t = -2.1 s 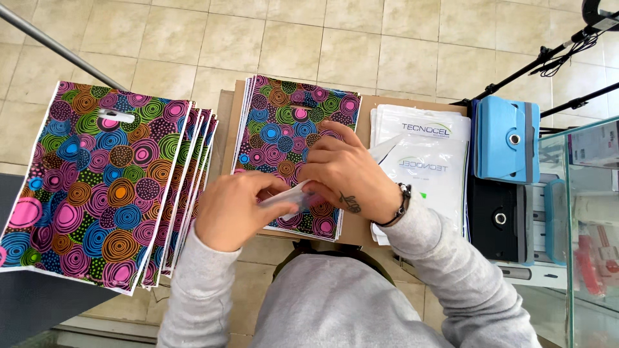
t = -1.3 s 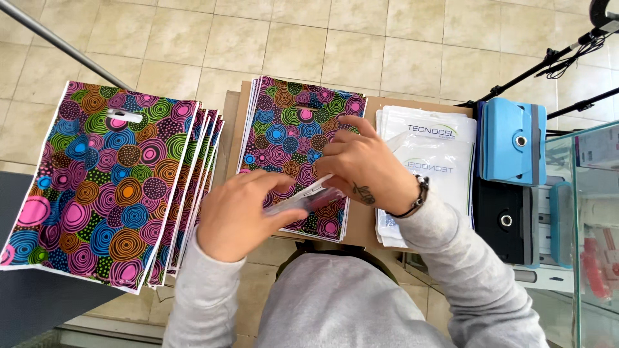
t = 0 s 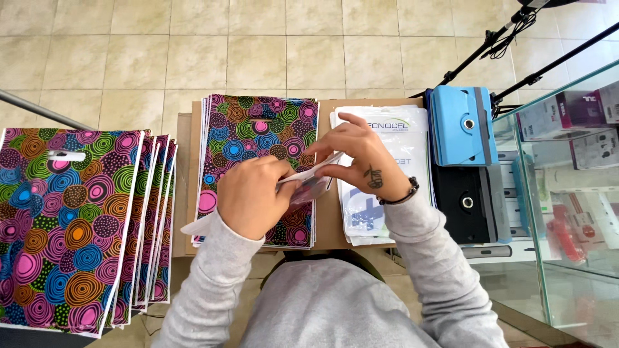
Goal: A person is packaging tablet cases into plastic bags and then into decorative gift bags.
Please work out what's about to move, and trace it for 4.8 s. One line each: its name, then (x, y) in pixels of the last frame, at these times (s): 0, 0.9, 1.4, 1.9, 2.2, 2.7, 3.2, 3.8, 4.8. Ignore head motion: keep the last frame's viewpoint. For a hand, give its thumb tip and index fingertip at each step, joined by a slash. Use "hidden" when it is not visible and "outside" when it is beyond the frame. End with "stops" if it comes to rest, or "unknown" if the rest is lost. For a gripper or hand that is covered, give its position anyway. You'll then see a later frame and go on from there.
pink tablet case: (308, 192) (306, 198) (295, 180) (423, 156) (447, 174) (463, 171) (431, 182) (379, 184) (349, 182)
clear Tecnocel plastic bag: (302, 184) (299, 192) (271, 159) (444, 121) (468, 144) (488, 147) (460, 156) (407, 163) (379, 168)
colorful circle-patterned gift bag: (259, 155) (259, 155) (259, 155) (260, 167) (264, 164) (269, 170) (269, 174) (269, 172) (277, 203)
left hand: (294, 182)/(289, 185) (279, 209)/(276, 196) (231, 165)/(190, 125) (309, 190)/(300, 182) (306, 183)/(304, 182) (238, 214)/(255, 213) (330, 213)/(329, 206) (325, 228)/(325, 207) (316, 150)/(317, 140)
right hand: (310, 174)/(308, 156) (336, 188)/(329, 119) (321, 171)/(320, 165) (456, 168)/(463, 153) (481, 191)/(494, 178) (494, 197)/(510, 189) (458, 202)/(467, 204) (403, 197)/(411, 190) (337, 222)/(361, 198)

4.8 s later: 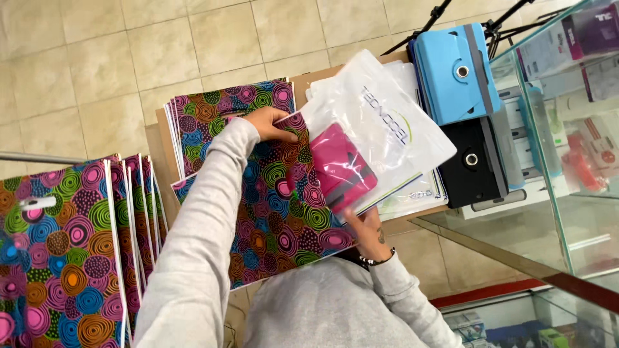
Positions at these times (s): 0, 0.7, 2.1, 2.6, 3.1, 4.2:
colorful circle-patterned gift bag: (269, 203) (275, 183) (66, 266) (6, 297) (66, 266) (66, 266)
light blue tablet case: (457, 73) (457, 73) (457, 73) (457, 73) (457, 73) (509, 56)
left hand: (298, 138)/(298, 126) (170, 189)/(144, 187) (90, 298)/(59, 280) (121, 298)/(44, 281) (309, 249)/(308, 215) (436, 109)/(426, 111)
right hand: (333, 212)/(355, 179) (399, 147)/(427, 84) (120, 149)/(128, 145) (207, 126)/(215, 117) (398, 207)/(407, 206) (456, 186)/(457, 184)

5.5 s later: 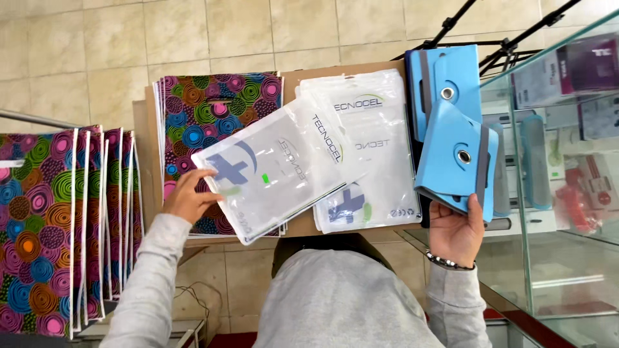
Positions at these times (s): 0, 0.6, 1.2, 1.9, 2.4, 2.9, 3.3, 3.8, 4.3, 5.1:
light blue tablet case: (458, 160) (426, 167) (417, 164) (359, 191) (298, 190) (122, 219) (100, 279) (176, 267) hidden hidden
clear Tecnocel plastic bag: (274, 169) (262, 164) (260, 158) (252, 171) (296, 168) (249, 159) (261, 198) (307, 202) (304, 204) (302, 204)
left hand: (215, 198)/(223, 198) (339, 161)/(320, 151) (332, 164)/(325, 169) (300, 184)/(297, 192) (332, 217)/(324, 219) (227, 206)/(236, 216) (146, 218)/(115, 185) (228, 208)/(233, 204) (241, 221)/(241, 217) (241, 221)/(236, 222)
right hand: (476, 194)/(465, 192) (454, 201)/(445, 200) (447, 199)/(441, 189) (411, 183)/(406, 198) (357, 180)/(359, 174) (269, 279)/(291, 206) (358, 187)/(358, 174) (348, 191)/(372, 156) (251, 212)/(258, 210) (255, 209)/(257, 211)

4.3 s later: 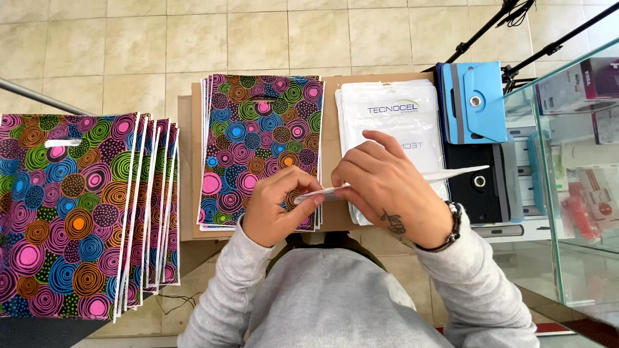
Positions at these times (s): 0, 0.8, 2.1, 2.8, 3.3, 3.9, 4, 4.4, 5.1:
light blue tablet case: hidden hidden (330, 195) (346, 192) hidden hidden hidden (385, 190) (386, 189)
clear Tecnocel plastic bag: (372, 186) (369, 186) (345, 187) (352, 185) (359, 188) (372, 184) (376, 183) (381, 183) (387, 176)
left hand: (322, 194)/(318, 193) (321, 196)/(314, 197) (320, 189)/(312, 187) (335, 190)/(318, 190) (348, 192)/(336, 190) (367, 192)/(356, 183) (377, 187)/(367, 183) (384, 192)/(380, 179) (386, 180)/(377, 182)
right hand: (335, 185)/(339, 185) (333, 185)/(335, 187) (346, 179)/(350, 179) (362, 174)/(368, 177) (377, 178)/(366, 161) (402, 169)/(383, 156) (393, 174)/(390, 144) (410, 172)/(411, 144) (407, 177)/(426, 126)

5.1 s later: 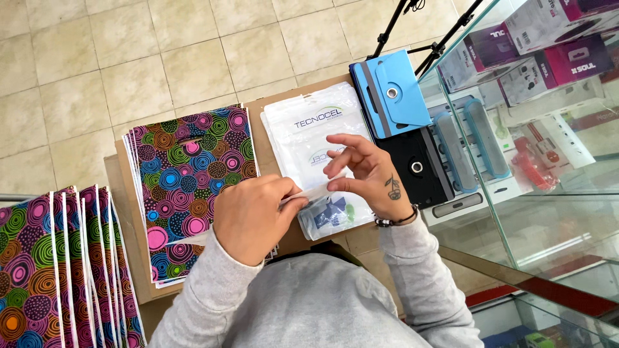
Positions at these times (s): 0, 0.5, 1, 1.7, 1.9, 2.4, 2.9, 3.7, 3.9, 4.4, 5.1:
light blue tablet case: (305, 209) (307, 207) (320, 171) (389, 149) (402, 152) (397, 162) (386, 182) (317, 169) (318, 171) (298, 180) hidden
clear Tecnocel plastic bag: (302, 197) (297, 197) (346, 136) (401, 118) (414, 131) (413, 141) (403, 155) (355, 147) (345, 152) (323, 155) hidden
colorful circle-patterned gift bag: (198, 189) (198, 189) (198, 189) (218, 184) (249, 174) (223, 186) (216, 178) (216, 199) (221, 204) (225, 214) (174, 209)
left hand: (302, 201)/(293, 205) (291, 191)/(282, 194) (112, 235)/(106, 222) (251, 201)/(249, 199) (245, 217)/(252, 212) (255, 227)/(253, 221) (276, 221)/(280, 217) (300, 242)/(293, 212) (280, 213)/(297, 200) (261, 161)/(262, 150) (110, 218)/(79, 219)
right hand: (323, 192)/(328, 138) (330, 232)/(311, 169) (351, 172)/(333, 156) (413, 168)/(421, 141) (431, 172)/(431, 152) (424, 182)/(430, 163) (401, 215)/(417, 193) (331, 183)/(346, 179) (328, 196)/(332, 187) (307, 209)/(311, 197) (315, 158)/(323, 116)

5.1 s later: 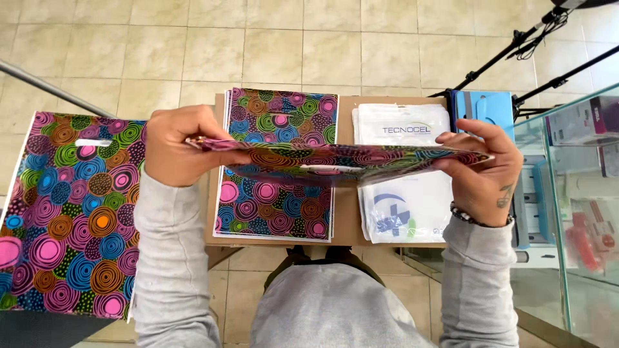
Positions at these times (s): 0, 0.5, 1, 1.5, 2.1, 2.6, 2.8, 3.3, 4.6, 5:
colorful circle-patterned gift bag: (339, 162) outside outside (25, 222) (164, 145) stops
light blue tablet case: (484, 111) (484, 111) (484, 111) (484, 111) (484, 111) (484, 111) (484, 111) (485, 127) (528, 170) (508, 167)
clear Tecnocel plastic bag: (404, 179) (404, 179) (404, 179) (404, 179) (404, 179) (404, 179) (404, 179) (404, 179) (408, 167) (350, 173)
left hand: (251, 156)/(229, 147) outside unknown
right hand: (434, 162)/(460, 126) (245, 198)/(253, 172) (94, 126)/(89, 132) (178, 105)/(178, 101) (340, 129)/(329, 127) (471, 262)/(459, 256) (474, 275)/(463, 271) (476, 238)/(460, 236) (537, 214)/(533, 202) (515, 205)/(511, 200)

